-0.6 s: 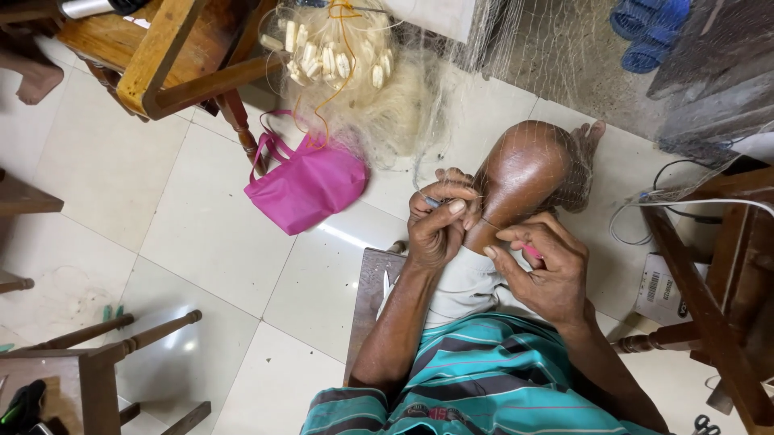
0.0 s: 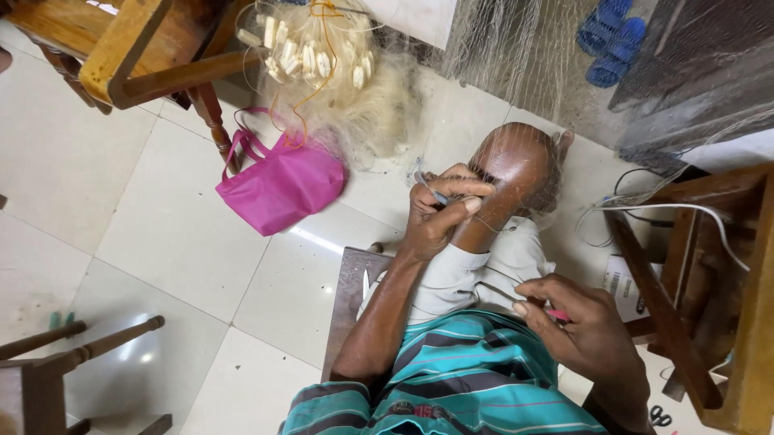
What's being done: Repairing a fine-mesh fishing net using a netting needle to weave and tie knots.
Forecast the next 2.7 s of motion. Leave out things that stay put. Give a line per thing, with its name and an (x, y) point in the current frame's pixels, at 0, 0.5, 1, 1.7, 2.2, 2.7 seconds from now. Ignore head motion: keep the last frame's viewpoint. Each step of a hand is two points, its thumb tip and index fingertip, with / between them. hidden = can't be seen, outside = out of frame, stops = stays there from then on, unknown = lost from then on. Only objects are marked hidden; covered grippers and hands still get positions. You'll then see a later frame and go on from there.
pink netting needle: (554, 314) (538, 335) (516, 322) (540, 347) (425, 339) (375, 326)
small grey-blue mesh gauge tool: (439, 197) (412, 198) (405, 193) (414, 196) (410, 193) (398, 187)
fine-mesh fishing net: (544, 97) (502, 88) (490, 84) (501, 94) (505, 94) (491, 82)
left hand: (477, 201)/(491, 188) (449, 195)/(458, 179) (439, 196)/(450, 173) (449, 206)/(459, 186) (448, 188)/(451, 184) (424, 177)/(428, 179)
right hand: (519, 310)/(520, 292) (498, 309)/(495, 315) (483, 306)/(491, 315) (486, 332)/(489, 331) (384, 314)/(392, 313) (347, 299)/(360, 305)

